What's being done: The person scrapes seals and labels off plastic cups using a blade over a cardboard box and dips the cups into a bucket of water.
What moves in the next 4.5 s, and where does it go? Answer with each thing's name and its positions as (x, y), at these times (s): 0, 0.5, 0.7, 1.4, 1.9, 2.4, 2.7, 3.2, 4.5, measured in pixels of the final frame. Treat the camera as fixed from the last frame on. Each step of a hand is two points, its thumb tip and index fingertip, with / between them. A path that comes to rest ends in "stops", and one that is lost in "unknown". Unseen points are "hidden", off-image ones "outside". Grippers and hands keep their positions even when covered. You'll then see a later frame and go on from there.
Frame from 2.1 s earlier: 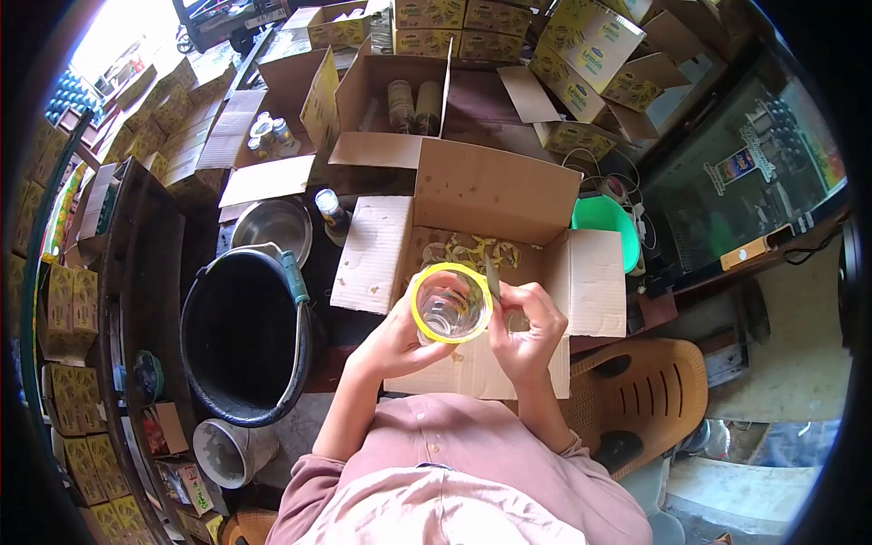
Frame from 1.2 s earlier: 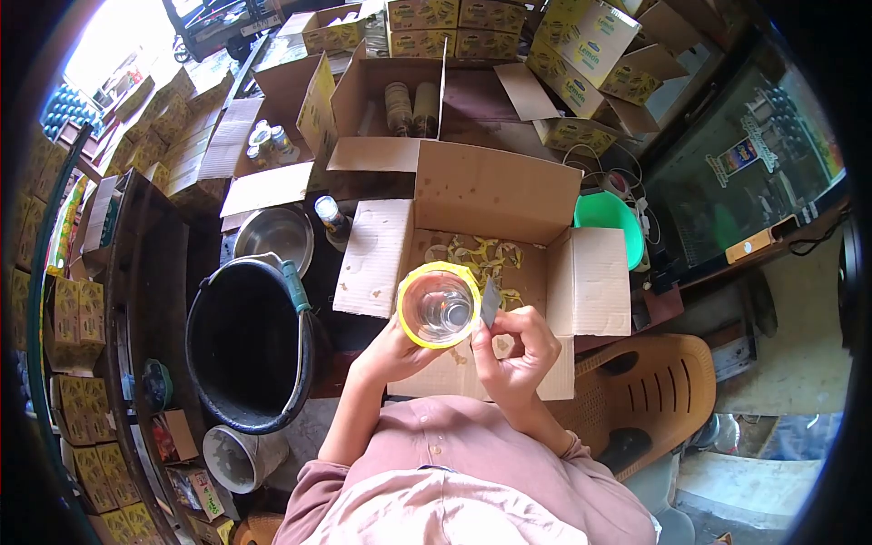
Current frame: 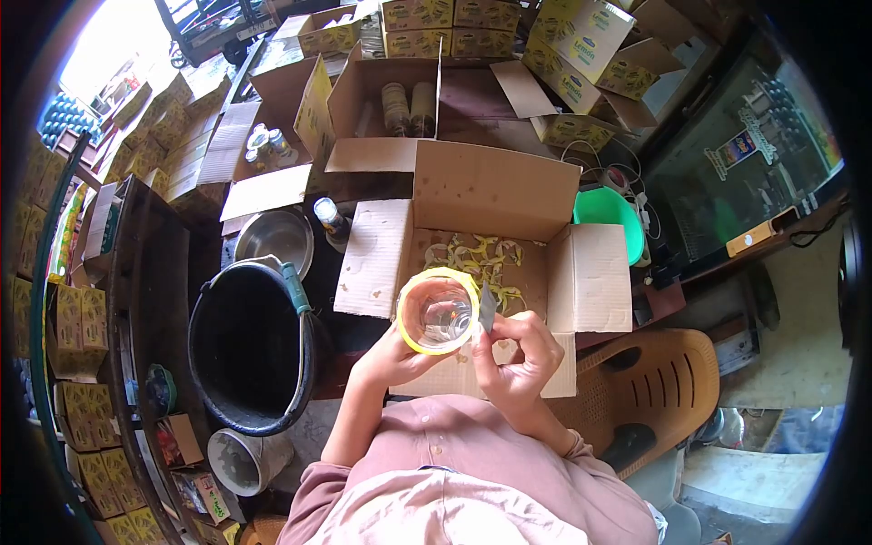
clear plastic cup with yellow rim: (440, 313) (443, 322) (444, 324) (452, 333) (449, 316) (436, 303) (437, 307) stops
small metal blade: (488, 308) (487, 306) (488, 306) (480, 286) (484, 282) (474, 299) (479, 300) (481, 303) (487, 296)
left hand: (459, 350)/(446, 284) (457, 357)/(450, 298) (454, 357)/(453, 302) (434, 328)/(460, 292) (440, 316)/(445, 275) (456, 336)/(440, 274) (459, 341)/(441, 276) (455, 344)/(444, 285) (455, 342)/(445, 286)
right hand: (481, 331)/(488, 317) (480, 329)/(489, 321) (486, 326)/(491, 316) (485, 297)/(486, 283) (484, 304)/(490, 300) (472, 322)/(480, 316) (473, 325)/(483, 318) (480, 327)/(485, 310) (484, 317)/(492, 312)

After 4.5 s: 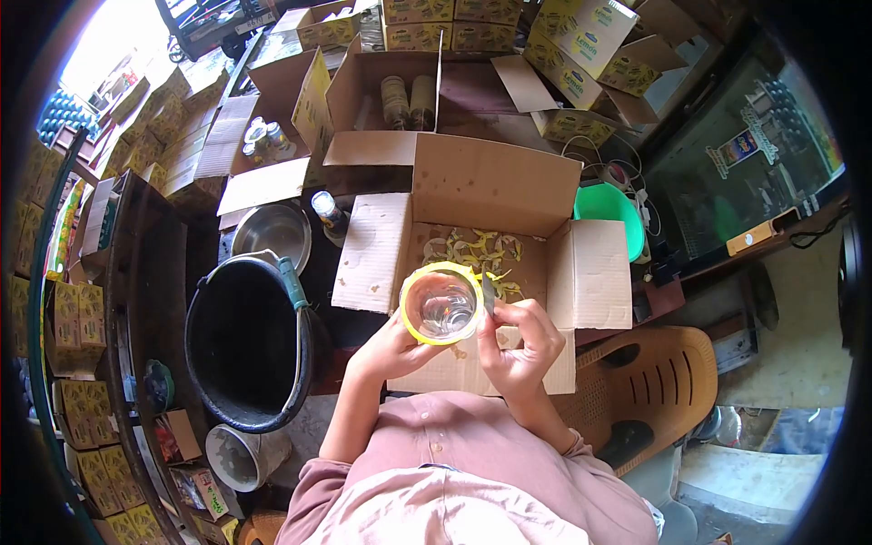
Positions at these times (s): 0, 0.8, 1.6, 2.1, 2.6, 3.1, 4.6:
small metal blade: (488, 293) (493, 281) (489, 288) (491, 291) (494, 290) (490, 292) (500, 280)
left hand: (454, 339)/(445, 282) (464, 335)/(447, 283) (454, 333)/(432, 277) (459, 333)/(436, 277) (462, 345)/(443, 278) (459, 351)/(460, 305) (462, 331)/(443, 270)
right hand: (485, 314)/(493, 309) (495, 298)/(499, 291) (488, 307)/(495, 303) (492, 310)/(497, 304) (493, 308)/(501, 304) (492, 308)/(496, 300) (497, 300)/(504, 300)

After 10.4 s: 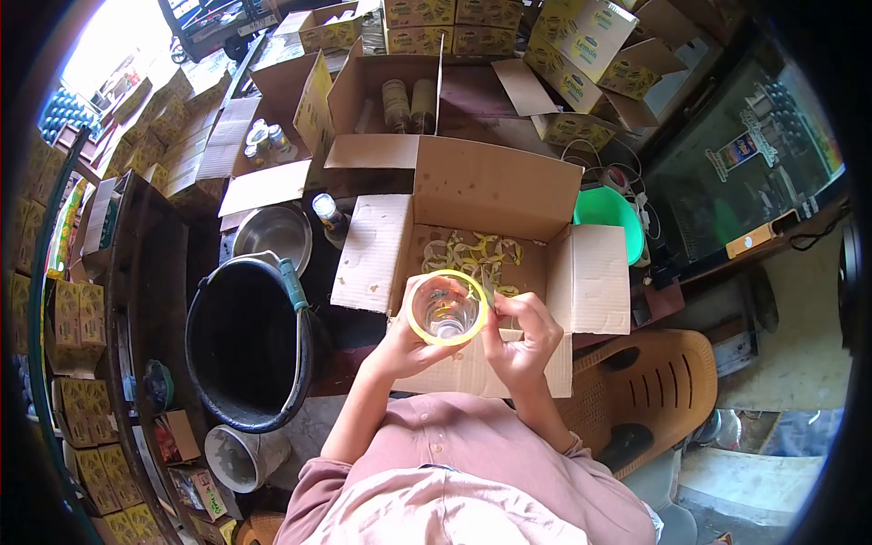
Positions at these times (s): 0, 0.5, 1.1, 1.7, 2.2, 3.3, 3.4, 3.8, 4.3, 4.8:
clear plastic cup with yellow rim: (448, 309) (455, 311) (449, 303) (452, 318) (449, 308) (450, 319) (454, 323) stops
left hand: (467, 344)/(451, 281) (471, 347)/(464, 283) (473, 336)/(454, 276) (465, 353)/(459, 290) (467, 345)/(451, 277) (461, 356)/(458, 292) (460, 357)/(460, 295) (461, 359)/(463, 298) (457, 367)/(468, 306) (463, 361)/(468, 297)

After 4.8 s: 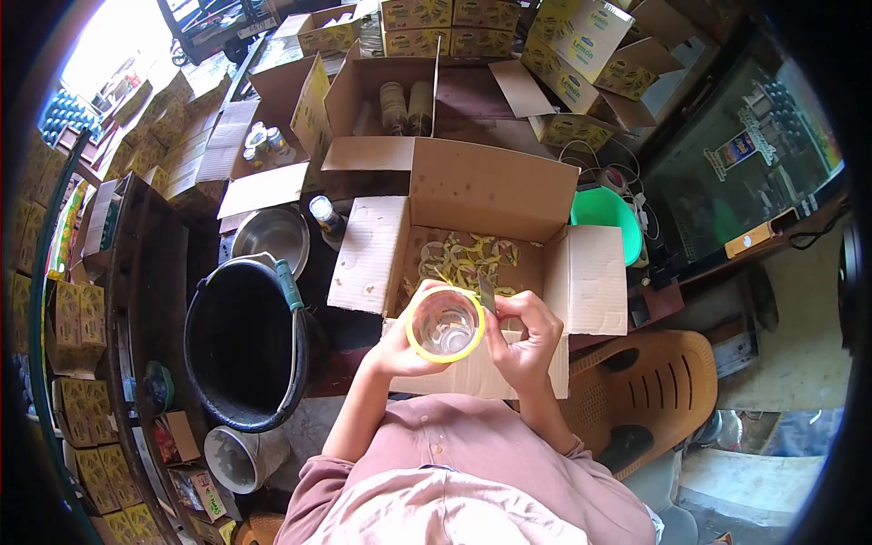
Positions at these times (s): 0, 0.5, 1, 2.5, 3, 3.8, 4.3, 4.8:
clear plastic cup with yellow rim: (446, 326) (439, 315) (441, 318) (433, 281) (437, 281) (428, 304) (394, 324) (219, 286)
left hand: (455, 361)/(460, 297) (467, 351)/(450, 290) (458, 355)/(450, 292) (451, 315)/(408, 265) (462, 313)/(410, 271) (387, 295)/(417, 258) (344, 294)/(398, 260) (238, 301)/(212, 269)
right hand: (488, 313)/(492, 304) (485, 315)/(486, 305) (490, 313)/(494, 305) (469, 304)/(479, 289) (470, 294)/(479, 284) (507, 297)/(501, 272) (499, 302)/(499, 276) (497, 297)/(497, 277)

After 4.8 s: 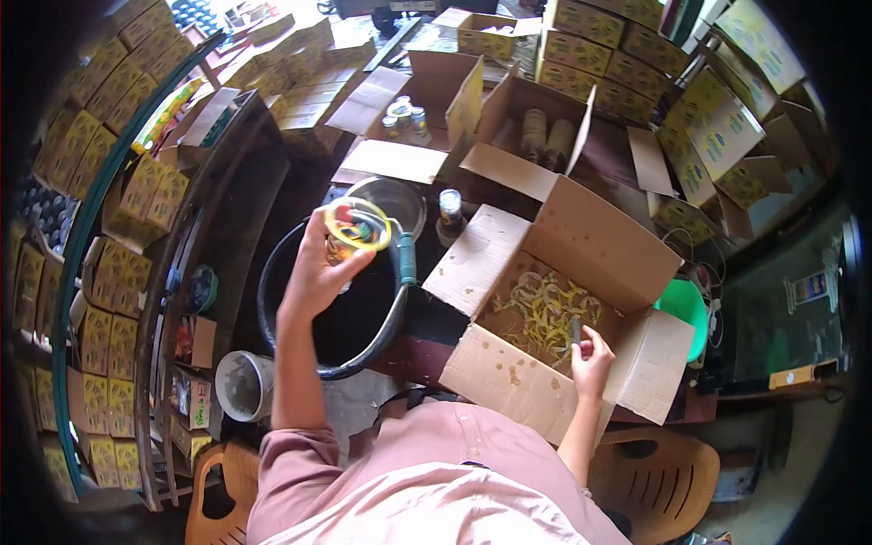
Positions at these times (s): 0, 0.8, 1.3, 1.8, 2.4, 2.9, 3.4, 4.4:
clear plastic cup with yellow rim: (354, 232) (434, 187) (452, 217) (449, 209) stops
small metal blade: (576, 331) (575, 337) (568, 331) (564, 322) (564, 302) (573, 307) (566, 305) (558, 310)
sealed lemon drink cup with yellow lid: (391, 128) (391, 128) (391, 128) (391, 128) (391, 128) (398, 132) (421, 68) (502, 316)
left hand: (370, 253)/(353, 213) (422, 195)/(424, 181) (450, 239)/(454, 227) (465, 229)/(465, 216) (403, 136)/(386, 111) (405, 136)/(392, 119) (393, 71)/(403, 79) (518, 346)/(511, 304)
right hand: (578, 346)/(585, 328) (576, 353)/(583, 338) (566, 345)/(576, 330) (560, 336)/(571, 322) (563, 315)/(571, 303) (570, 318)/(578, 305) (575, 316)/(583, 293) (572, 331)/(572, 298)

